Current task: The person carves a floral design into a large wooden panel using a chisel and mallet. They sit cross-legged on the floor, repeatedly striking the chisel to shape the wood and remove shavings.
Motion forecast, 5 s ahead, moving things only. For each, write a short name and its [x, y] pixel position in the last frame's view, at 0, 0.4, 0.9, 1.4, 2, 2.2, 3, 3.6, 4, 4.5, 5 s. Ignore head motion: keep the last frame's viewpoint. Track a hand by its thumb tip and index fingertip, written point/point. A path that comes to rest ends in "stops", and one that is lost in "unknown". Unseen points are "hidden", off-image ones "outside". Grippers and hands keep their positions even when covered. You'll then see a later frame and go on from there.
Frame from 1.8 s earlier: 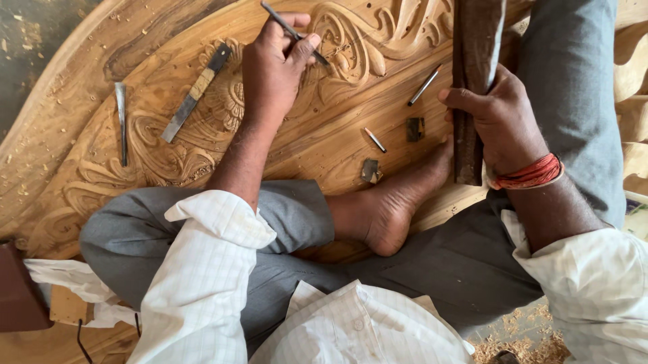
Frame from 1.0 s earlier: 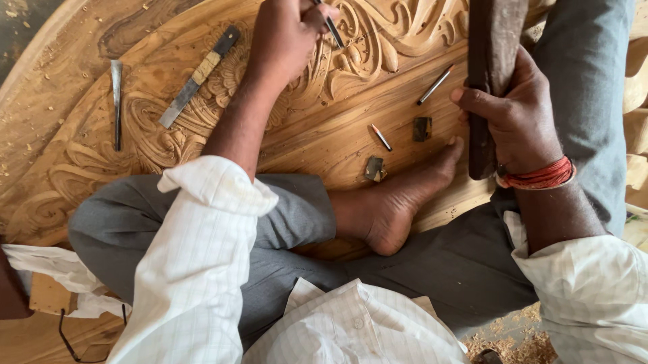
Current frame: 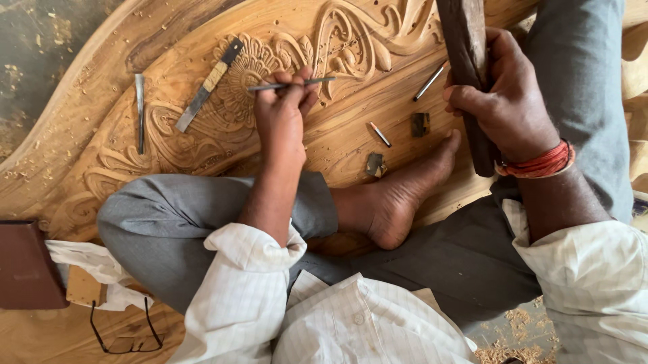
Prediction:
thin steel carving chisel: [292, 84] [363, 99] [364, 104] [372, 103] [374, 104] [365, 106] [361, 108] [362, 106] [362, 106] [361, 103] [360, 100]
dark wooden mallet stick: [468, 66] [453, 117] [444, 130] [447, 129] [451, 127] [445, 124] [443, 121] [443, 120] [440, 127] [437, 127] [431, 128]
left hand: [297, 74]/[293, 77] [370, 119]/[370, 118] [375, 115]/[375, 110] [380, 116]/[382, 110] [379, 117]/[384, 110] [377, 122]/[376, 118] [371, 113]/[368, 116] [369, 109]/[368, 112] [370, 108]/[371, 109] [370, 105]/[370, 104] [369, 98]/[374, 93]
right hand: [448, 89]/[463, 39] [451, 111]/[472, 79] [435, 119]/[425, 110] [449, 124]/[434, 103] [447, 135]/[438, 103] [443, 127]/[433, 107] [434, 116]/[433, 103] [431, 112]/[437, 100] [432, 124]/[432, 104] [424, 125]/[430, 104] [425, 123]/[431, 104]

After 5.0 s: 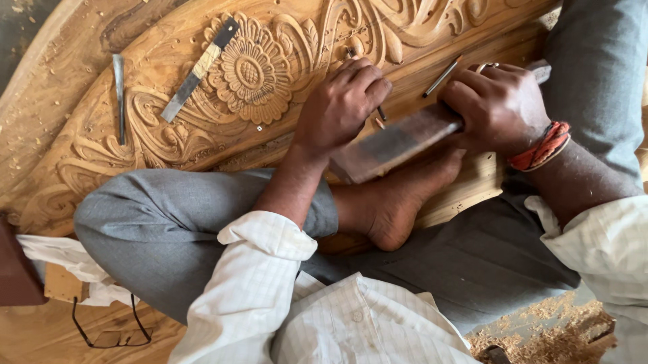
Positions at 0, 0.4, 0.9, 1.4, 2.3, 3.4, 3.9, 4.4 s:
thin steel carving chisel: [369, 88] [361, 80] [312, 1] [320, 8] [292, 75] [341, 38] [354, 44] [357, 47]
dark wooden mallet stick: [443, 121] [432, 112] [469, 40] [527, 52] [505, 65] [466, 66] hidden hidden
left hand: [379, 87]/[384, 81] [383, 101]/[376, 84] [339, 11]/[346, 1] [339, 11]/outside [300, 77]/[287, 57] [338, 33]/[325, 20] [341, 28]/[341, 36] [343, 27]/[344, 35]
right hand: [438, 116]/[445, 95] [431, 114]/[442, 93] [448, 85]/[472, 60] [495, 32]/[506, 31] [493, 63]/[499, 36] [427, 76]/[443, 39] [418, 63]/[424, 40] [431, 63]/[437, 41]

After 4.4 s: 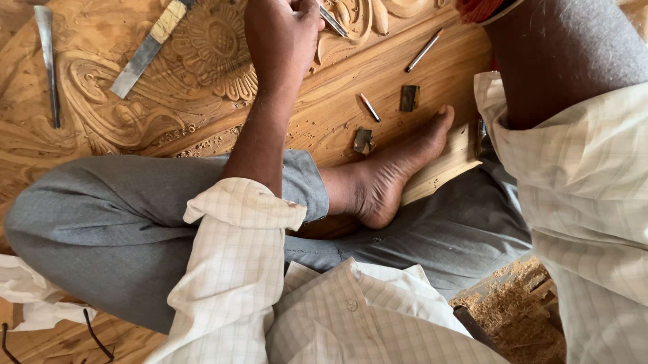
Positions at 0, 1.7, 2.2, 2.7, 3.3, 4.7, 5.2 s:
thin steel carving chisel: [326, 15] [330, 18] [335, 3] outside [329, 36] [387, 108] [365, 68]
dark wooden mallet stick: hidden hidden hidden hidden [499, 59] [485, 49] outside
left hand: outside/[310, 1] [321, 5]/[305, 6] outside outside [325, 25]/[327, 28] [376, 104]/[385, 96] [374, 82]/[375, 74]

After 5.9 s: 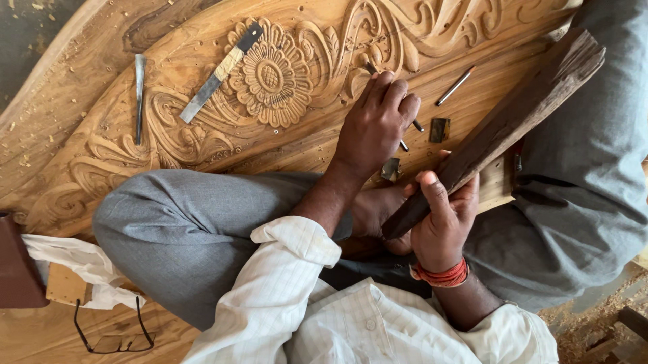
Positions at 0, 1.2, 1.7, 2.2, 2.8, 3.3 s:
thin steel carving chisel: [396, 97] [397, 96] [397, 92] [393, 86] [392, 102] [390, 115]
dark wooden mallet stick: [496, 131] [478, 131] [460, 117] [443, 102] [426, 96] [576, 110]
left hand: [407, 108]/[405, 102] [403, 108]/[407, 97] [406, 98]/[409, 85] [405, 86]/[405, 74] [386, 78]/[390, 65] [389, 111]/[398, 115]
right hand: [429, 177]/[445, 155] [409, 169]/[427, 149] [403, 163]/[423, 143] [404, 167]/[437, 146] [404, 169]/[441, 148] [480, 164]/[518, 147]

